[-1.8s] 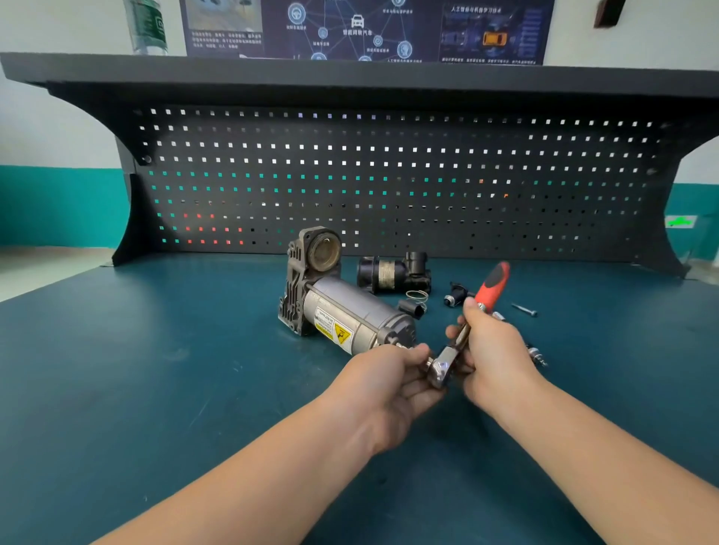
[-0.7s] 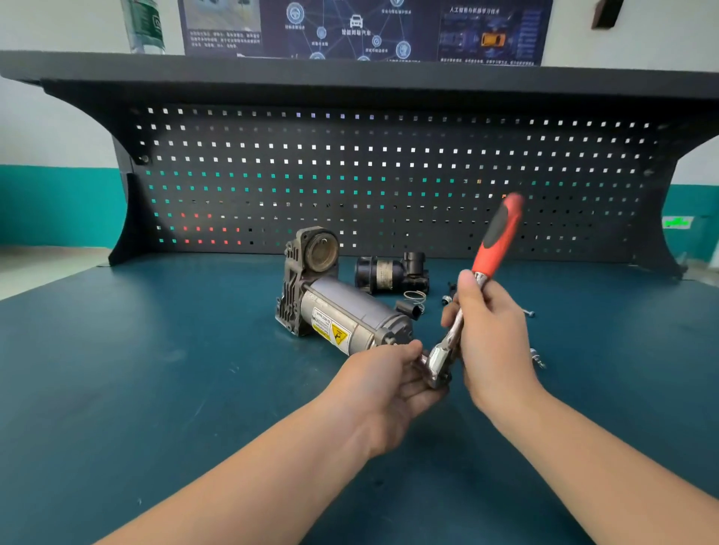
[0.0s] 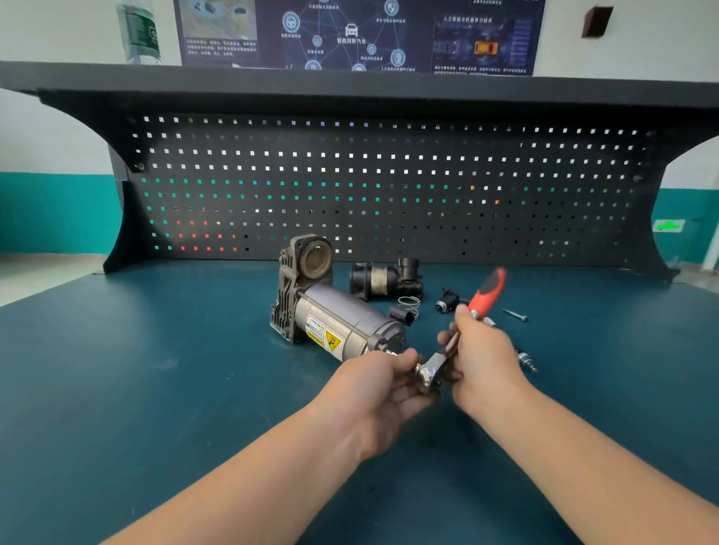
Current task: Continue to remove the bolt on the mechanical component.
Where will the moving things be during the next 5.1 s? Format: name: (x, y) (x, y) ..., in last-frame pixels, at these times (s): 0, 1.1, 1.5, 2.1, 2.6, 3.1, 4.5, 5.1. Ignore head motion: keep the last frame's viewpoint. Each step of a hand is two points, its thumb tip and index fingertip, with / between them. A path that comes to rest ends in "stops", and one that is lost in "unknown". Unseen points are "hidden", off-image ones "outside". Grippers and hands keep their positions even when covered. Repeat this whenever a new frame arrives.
red-handled ratchet wrench: (465, 326) (466, 324) (445, 283) (465, 321) (396, 323) (466, 302) (563, 355) (597, 307)
long steel bolt: hidden hidden hidden hidden hidden hidden (434, 380) (481, 313)
left hand: (421, 359)/(431, 361) (427, 359)/(436, 362) (428, 358)/(437, 363) (430, 361)/(439, 360) (417, 363)/(428, 360) (428, 358)/(439, 363) (512, 419)/(535, 447) (500, 345)/(518, 352)
right hand: (460, 305)/(449, 323) (460, 304)/(451, 320) (424, 285)/(424, 311) (459, 299)/(449, 318) (386, 325)/(388, 331) (459, 284)/(448, 309) (508, 335)/(558, 361) (554, 283)/(572, 306)

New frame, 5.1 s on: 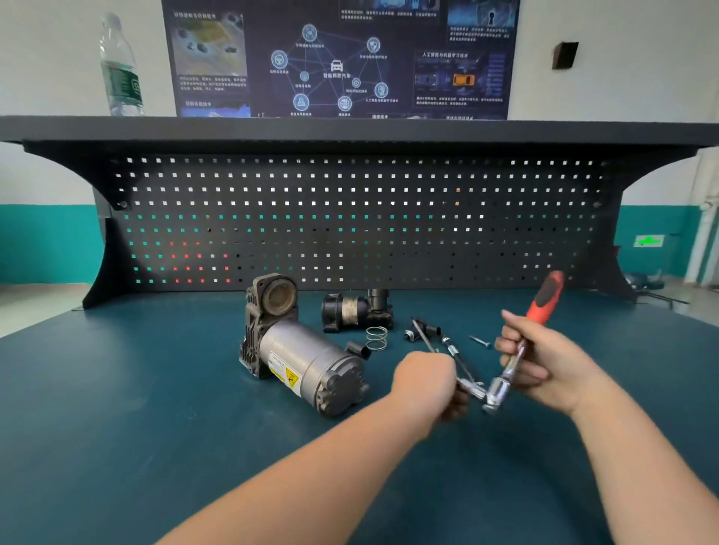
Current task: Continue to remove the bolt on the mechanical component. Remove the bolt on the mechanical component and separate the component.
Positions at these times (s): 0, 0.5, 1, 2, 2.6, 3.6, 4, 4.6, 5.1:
red-handled ratchet wrench: (525, 342) (506, 361) (502, 381) (503, 390) stops
long steel bolt: (430, 347) (414, 338) (412, 339) (414, 360) stops
round metal motor end cap: (342, 385) (342, 385) (342, 385) (337, 385) (334, 386) (341, 385) (364, 384) (386, 341) (375, 345)
left hand: (448, 378)/(462, 385) (425, 367)/(423, 377) (427, 361)/(424, 368) (321, 325)/(332, 333) (314, 324)/(329, 335) (316, 322)/(330, 333) (317, 318)/(329, 327) (349, 357)/(341, 329) (327, 329)/(337, 329)
right hand: (499, 316)/(513, 338) (491, 347)/(496, 358) (493, 374)/(506, 373) (309, 364)/(340, 364) (310, 370)/(341, 376) (327, 374)/(338, 388) (346, 365)/(370, 385) (371, 327)/(403, 336) (375, 318)/(393, 317)

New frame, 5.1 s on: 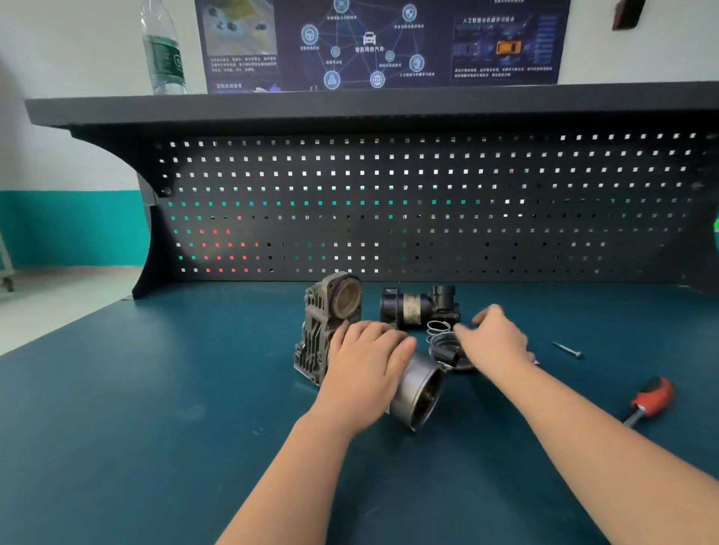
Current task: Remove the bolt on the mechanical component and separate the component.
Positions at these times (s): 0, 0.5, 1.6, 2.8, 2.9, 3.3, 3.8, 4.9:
red-handled ratchet wrench: (635, 418) (635, 418) (635, 418) (630, 430) (627, 430) (573, 340) (542, 356) (528, 421)
silver compressor motor body: (362, 357) (356, 349) (368, 387) (418, 378) (421, 377) (427, 368) (432, 372) (422, 375)
left hand: (410, 340)/(413, 336) (264, 330)/(280, 321) (340, 317)/(344, 310) (418, 406)/(412, 339) (424, 404)/(416, 338) (435, 394)/(418, 332) (422, 391)/(437, 413) (468, 410)/(471, 418)
right hand: (451, 322)/(471, 321) (325, 379)/(373, 343) (393, 433)/(384, 340) (612, 426)/(633, 429) (616, 442)/(630, 427) (538, 350)/(542, 359) (508, 362)/(520, 366) (497, 420)/(495, 414)

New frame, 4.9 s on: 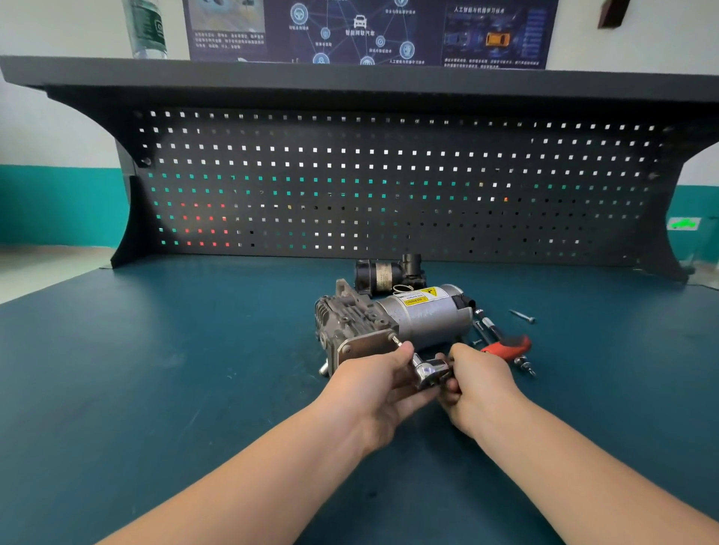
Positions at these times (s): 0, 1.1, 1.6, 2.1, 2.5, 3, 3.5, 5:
red-handled ratchet wrench: (472, 360) (471, 289) (389, 297) (471, 349) (452, 286) (466, 292) (473, 330) (480, 281)
left hand: (420, 350)/(423, 357) (421, 339)/(429, 349) (425, 344)/(438, 336) (419, 350)/(425, 358) (423, 349)/(427, 356) (416, 353)/(421, 358) (414, 353)/(424, 360) (388, 341)/(386, 303)
right hand: (449, 366)/(447, 358) (451, 279)/(458, 310) (377, 312)/(388, 317) (459, 341)/(460, 348) (420, 291)/(433, 310) (432, 289)/(440, 310) (454, 317)/(459, 330) (443, 284)/(448, 305)

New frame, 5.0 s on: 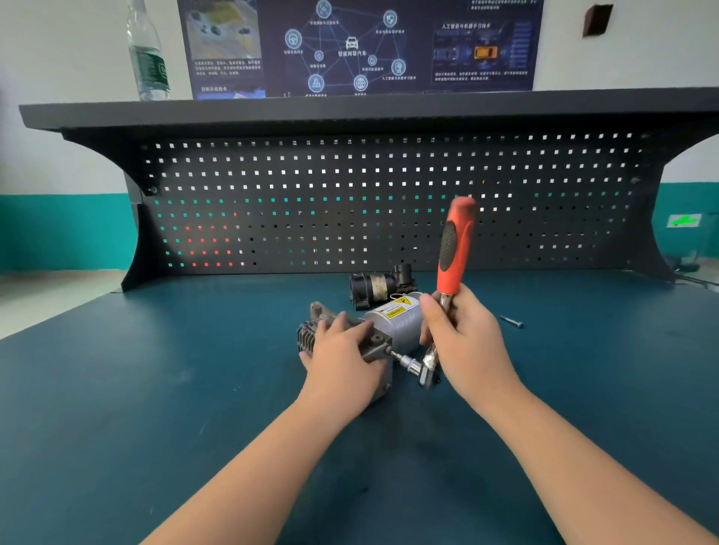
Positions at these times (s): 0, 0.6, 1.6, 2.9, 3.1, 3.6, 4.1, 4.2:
red-handled ratchet wrench: (446, 294) (444, 297) (442, 295) (413, 307) (454, 294) (458, 345) (394, 320) (416, 307)
left hand: (378, 350)/(375, 316) (434, 357)/(441, 367) (429, 353)/(436, 363) (429, 371)/(442, 361) (429, 359)/(437, 365) (430, 360)/(433, 367) (424, 354)/(439, 347) (426, 369)/(438, 362)
right hand: (422, 296)/(427, 316) (418, 298)/(435, 321) (416, 304)/(428, 320) (395, 324)/(411, 326) (429, 295)/(437, 311) (450, 330)/(451, 339) (383, 332)/(394, 333) (397, 317)/(414, 329)

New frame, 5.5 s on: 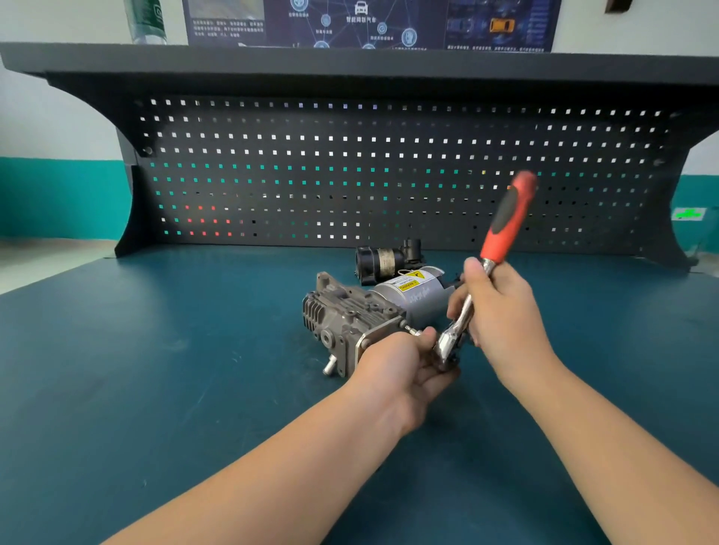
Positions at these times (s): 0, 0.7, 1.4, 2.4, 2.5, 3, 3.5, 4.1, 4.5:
red-handled ratchet wrench: (485, 269) (441, 284) (476, 332) (480, 331) (478, 332) (433, 279) (485, 318) (446, 273) (490, 300)
right hand: (468, 259)/(463, 283) (421, 290)/(423, 298) (470, 316)/(464, 325) (477, 310)/(471, 320) (471, 313)/(467, 324) (417, 288)/(425, 301) (481, 301)/(474, 311) (426, 281)/(433, 298) (485, 282)/(475, 296)

